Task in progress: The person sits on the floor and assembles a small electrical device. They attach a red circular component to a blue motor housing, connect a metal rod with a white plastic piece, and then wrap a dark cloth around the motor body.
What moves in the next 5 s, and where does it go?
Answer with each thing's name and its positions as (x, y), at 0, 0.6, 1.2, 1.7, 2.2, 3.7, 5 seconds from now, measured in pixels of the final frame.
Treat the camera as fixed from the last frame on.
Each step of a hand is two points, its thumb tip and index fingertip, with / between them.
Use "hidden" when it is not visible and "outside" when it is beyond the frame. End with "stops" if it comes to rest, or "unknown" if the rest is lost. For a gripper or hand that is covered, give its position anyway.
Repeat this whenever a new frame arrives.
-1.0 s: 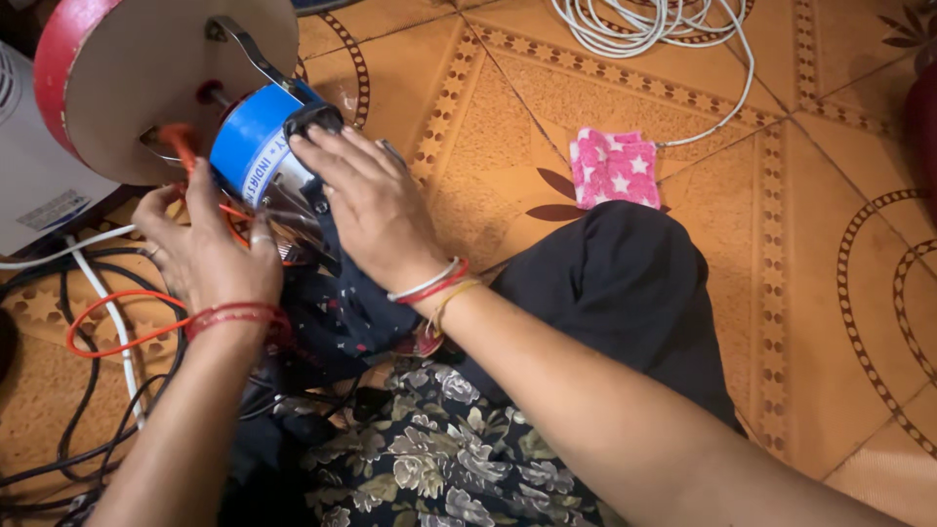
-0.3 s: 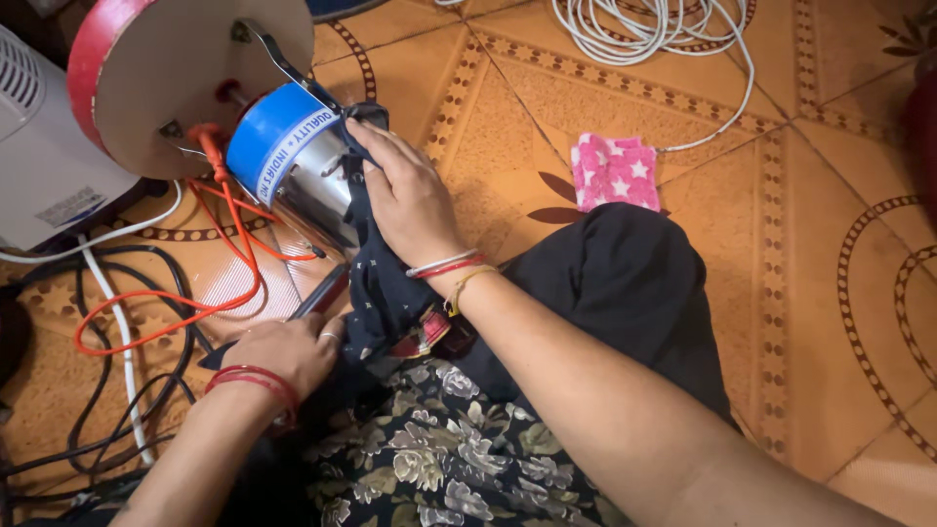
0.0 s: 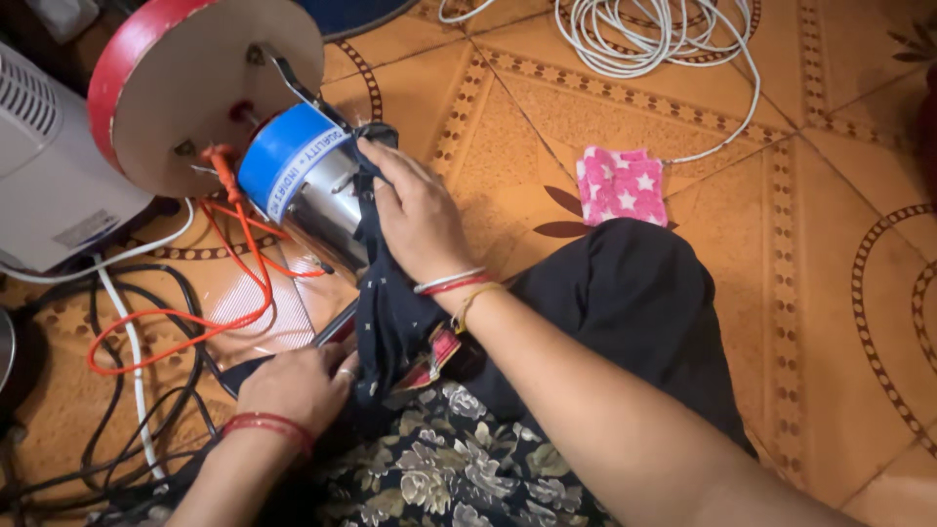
blue and steel motor device with red-rimmed disc: (281, 149) (296, 131) (298, 149) (300, 157) (299, 154) (289, 157) (288, 151)
dark patterned cloth: (389, 307) (372, 323) (398, 311) (361, 349) (362, 326) (425, 301) (439, 256)
left hand: (357, 358)/(339, 361) (327, 147)/(269, 90) (330, 161)/(309, 125) (295, 163)/(292, 156) (287, 170)/(270, 121) (272, 180)/(248, 135) (269, 172)/(248, 128)
right hand: (381, 180)/(365, 143) (363, 200)/(340, 186) (421, 194)/(408, 188) (379, 221)/(371, 192) (374, 213)/(370, 186) (512, 156)/(479, 130) (294, 253)/(287, 192)

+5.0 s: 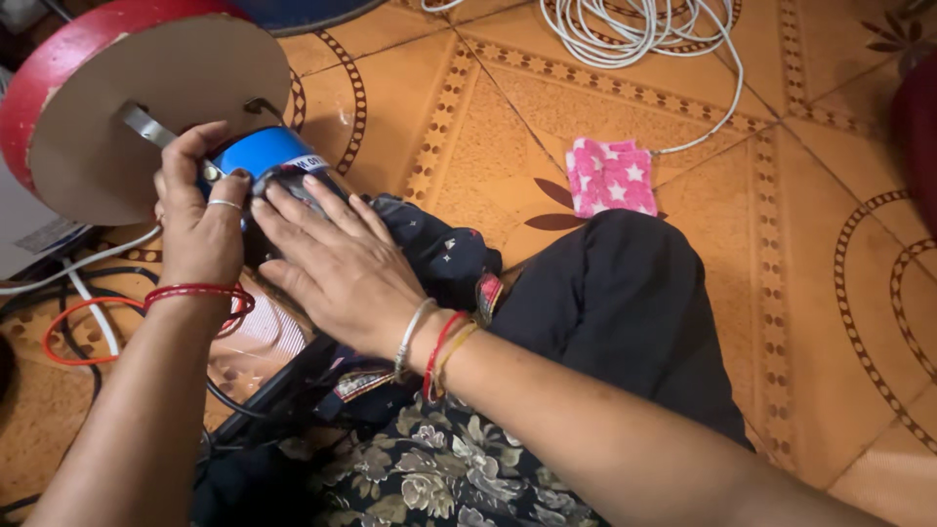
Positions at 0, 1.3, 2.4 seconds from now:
blue and steel motor device with red-rimmed disc: (258, 155) (256, 155) (247, 182)
dark patterned cloth: (425, 263) (417, 264) (396, 330)
left hand: (239, 178)/(213, 130) (232, 177)/(217, 137) (221, 206)/(152, 160)
right hand: (269, 266)/(258, 201) (270, 279)/(255, 204) (327, 209)/(332, 215)

